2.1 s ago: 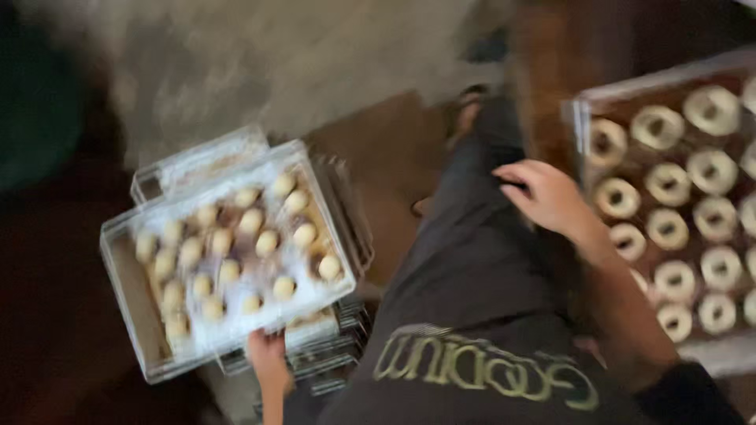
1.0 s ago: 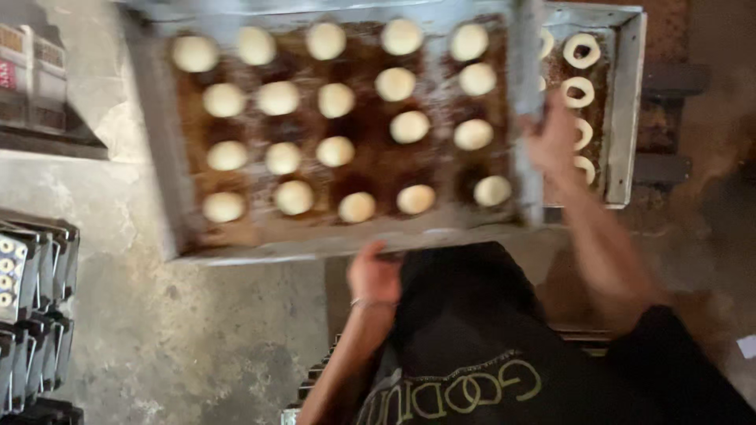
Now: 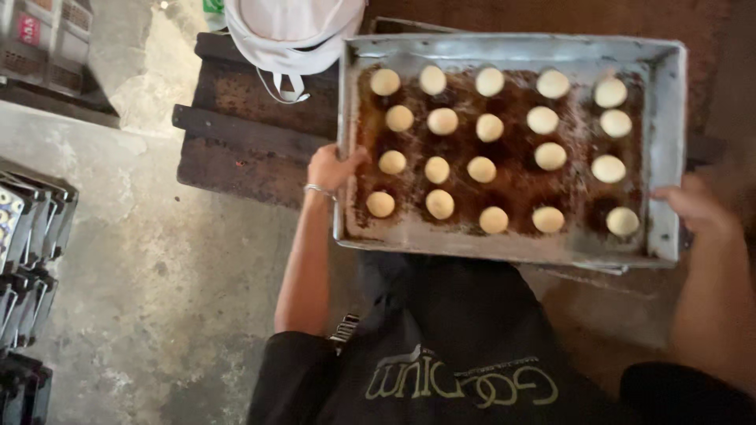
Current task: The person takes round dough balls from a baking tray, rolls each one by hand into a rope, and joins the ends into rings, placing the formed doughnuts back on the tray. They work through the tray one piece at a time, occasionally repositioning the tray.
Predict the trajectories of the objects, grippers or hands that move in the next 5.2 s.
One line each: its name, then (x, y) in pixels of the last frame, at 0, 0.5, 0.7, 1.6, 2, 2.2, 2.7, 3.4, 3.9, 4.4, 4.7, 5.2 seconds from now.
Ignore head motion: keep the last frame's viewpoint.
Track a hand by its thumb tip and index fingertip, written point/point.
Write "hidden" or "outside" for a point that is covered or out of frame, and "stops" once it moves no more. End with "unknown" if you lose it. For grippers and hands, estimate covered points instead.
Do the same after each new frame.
metal baking tray of dough balls: (508, 150) (522, 157) (522, 157) stops
dough piece: (610, 91) (610, 91) (610, 91) (589, 120) (546, 175) (549, 175) (527, 169) (549, 154) (642, 96) (631, 96) stops
dough piece: (614, 123) (614, 123) (614, 123) (614, 123) (614, 123) (614, 123) (614, 123) (614, 123) (614, 123) (602, 151) (566, 171) (506, 166)
left hand: (368, 152)/(355, 154) (370, 148)/(362, 150) (367, 150)/(333, 123) (414, 196)/(417, 180) (526, 182)/(535, 159) (529, 187)/(541, 159) (503, 165)/(506, 142) (512, 140)/(534, 118) (618, 104)/(637, 88) (595, 149)/(611, 126) (556, 180)/(580, 157) (490, 152)/(492, 109)
right hand: (637, 181)/(638, 172) (653, 192)/(667, 196) (667, 175)/(693, 174) (577, 115)/(600, 94) (527, 186)/(544, 167) (528, 188)/(547, 166) (533, 198)/(542, 162) (590, 192)/(583, 157) (653, 108)/(655, 96) (597, 162)/(618, 150) (556, 183)/(572, 170) (519, 194)/(530, 156)

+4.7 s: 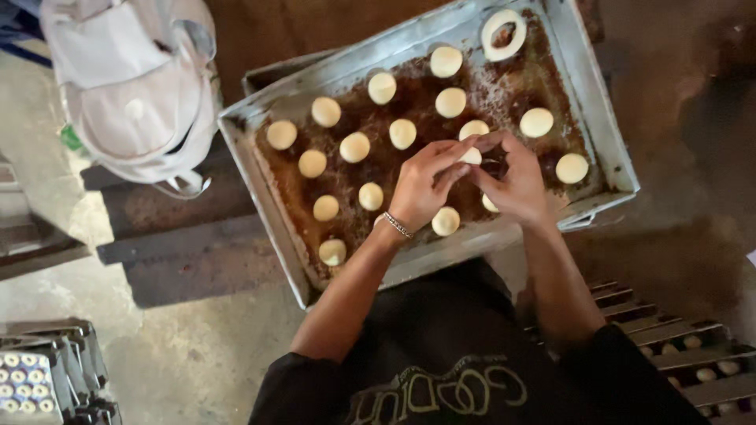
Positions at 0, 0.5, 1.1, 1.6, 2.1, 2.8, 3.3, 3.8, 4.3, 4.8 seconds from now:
dough piece: (469, 156) (397, 197) (440, 170) (520, 98) (519, 85) stops
dough piece: (536, 122) (536, 122) (536, 122) (536, 122) (533, 134) (459, 178) (464, 176) (538, 133) (537, 125) (537, 125)
dough piece: (572, 168) (572, 168) (572, 168) (572, 168) (572, 168) (572, 168) (572, 168) (571, 174) (571, 179) (412, 184)
left hand: (463, 170)/(472, 140) (377, 186)/(352, 147) (415, 176)/(416, 137) (500, 102)/(518, 87) (486, 148)/(493, 131) (458, 193)/(447, 156) (434, 172)/(441, 137) (521, 136)/(539, 120) (499, 180)/(500, 164) (411, 195)/(404, 173)
right hand: (469, 166)/(478, 147) (430, 207)/(419, 168) (498, 175)/(495, 117) (529, 100)/(524, 85) (531, 141)/(547, 123) (471, 173)/(475, 143) (502, 186)/(500, 139) (551, 137)/(544, 120) (567, 189)/(584, 166) (423, 183)/(424, 159)

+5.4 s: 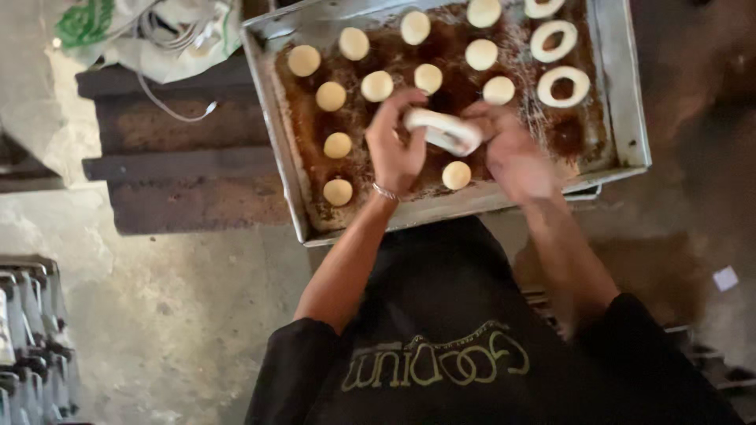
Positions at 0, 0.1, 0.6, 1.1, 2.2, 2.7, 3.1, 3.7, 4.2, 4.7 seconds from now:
dough piece: (443, 130) (460, 136) (572, 140) (574, 135) stops
dough piece: hidden hidden hidden (513, 164) (454, 144) (515, 144) (519, 150) (503, 152) stops
dough piece: (456, 175) (456, 175) (456, 175) (456, 175) (456, 175) (456, 175) (449, 172) (439, 169) (403, 145) (433, 163)
left hand: (418, 125)/(416, 94) (431, 119)/(432, 85) (558, 142)/(569, 108) (498, 158)/(510, 138) (436, 127)/(433, 98) (487, 148)/(489, 107) (487, 166)/(489, 148) (429, 174)/(435, 148) (393, 141)/(379, 117) (396, 153)/(397, 124)
right hand: (480, 158)/(469, 114) (501, 163)/(486, 128) (581, 167)/(588, 147) (524, 174)/(530, 152) (486, 182)/(475, 144) (531, 168)/(543, 154) (523, 169)/(525, 150) (438, 174)/(442, 152) (435, 158)/(426, 131) (485, 171)/(478, 126)

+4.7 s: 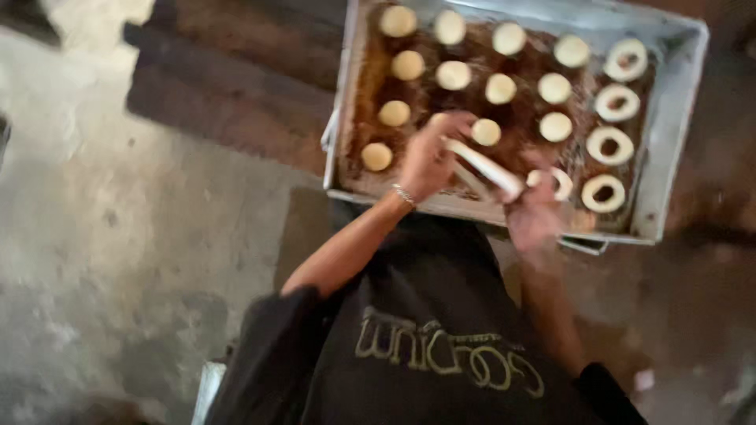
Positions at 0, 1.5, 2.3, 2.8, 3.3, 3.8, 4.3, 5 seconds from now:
dough piece: hidden (458, 168) (441, 158) (447, 154) (460, 179) (441, 180) (436, 173) (436, 173)
dough piece: (377, 156) (377, 156) (377, 156) (377, 156) (377, 156) (377, 156) (374, 161) (421, 155)
left hand: (447, 149)/(464, 122) (459, 174)/(461, 150) (423, 150)/(430, 123) (422, 142)/(427, 108) (419, 178)/(434, 157) (420, 195)/(429, 180) (371, 174)/(368, 152) (414, 161)/(422, 137)
right hand: (524, 196)/(532, 155) (465, 177)/(469, 160) (458, 178)/(457, 143) (482, 167)/(474, 128) (503, 203)/(516, 159) (454, 195)/(449, 175) (388, 182)/(386, 163) (422, 164)/(430, 127)

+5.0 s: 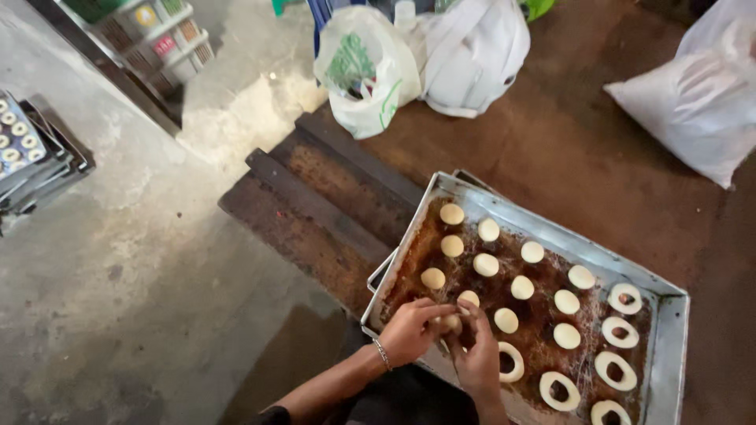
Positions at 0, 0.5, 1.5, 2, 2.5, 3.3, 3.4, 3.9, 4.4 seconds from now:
dough piece: (450, 322) (447, 338) (454, 335) (411, 324) (417, 332) stops
dough piece: (432, 279) (432, 279) (432, 279) (432, 279) (430, 280) (467, 309) (444, 306) (429, 307) (440, 295)
left hand: (443, 326)/(454, 308) (445, 347)/(446, 320) (413, 329)/(426, 310) (397, 336)/(403, 326) (422, 302)/(428, 285) (461, 314)/(465, 291) (435, 293)/(433, 271) (412, 289)/(422, 265) (423, 297)/(435, 266)
right hand: (447, 329)/(460, 301) (450, 330)/(460, 297) (496, 357)/(499, 329) (415, 343)/(417, 324) (429, 295)/(441, 283) (470, 318)/(478, 299) (464, 331)/(472, 303) (472, 331)/(475, 289) (456, 313)/(464, 301)

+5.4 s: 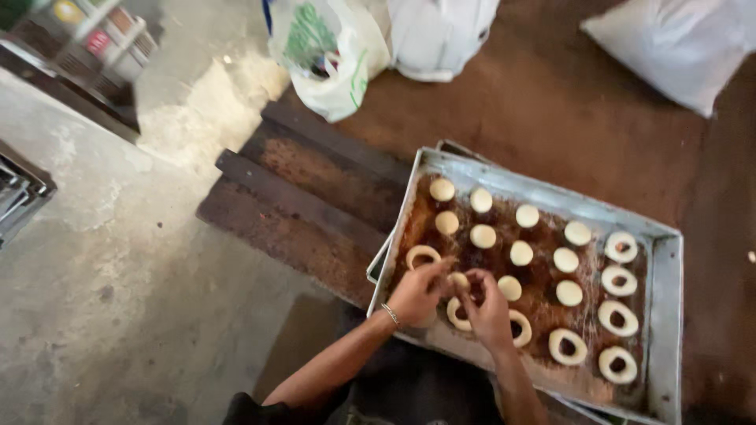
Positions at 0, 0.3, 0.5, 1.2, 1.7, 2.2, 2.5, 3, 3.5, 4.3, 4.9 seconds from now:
dough piece: (458, 282) (457, 286) (456, 284) (446, 279) (472, 296) (491, 308) (490, 300) (480, 297) (487, 293) (473, 294) (470, 291)
left hand: (447, 284)/(453, 262) (452, 290)/(456, 273) (447, 286)/(457, 269) (441, 282)/(439, 261) (446, 285)/(461, 266) (453, 296)/(477, 277) (446, 294)/(474, 274) (450, 295)/(479, 269) (478, 314)/(490, 277) (461, 301)/(477, 280) (461, 296)/(478, 273)
right hand: (459, 287)/(465, 277) (456, 289)/(459, 275) (457, 289)/(466, 272) (456, 288)/(458, 272) (499, 309)/(489, 274) (534, 322)/(521, 292) (535, 319)/(538, 284) (506, 302)/(514, 284) (510, 300)/(515, 284) (482, 303)/(482, 284) (479, 297)/(482, 276)

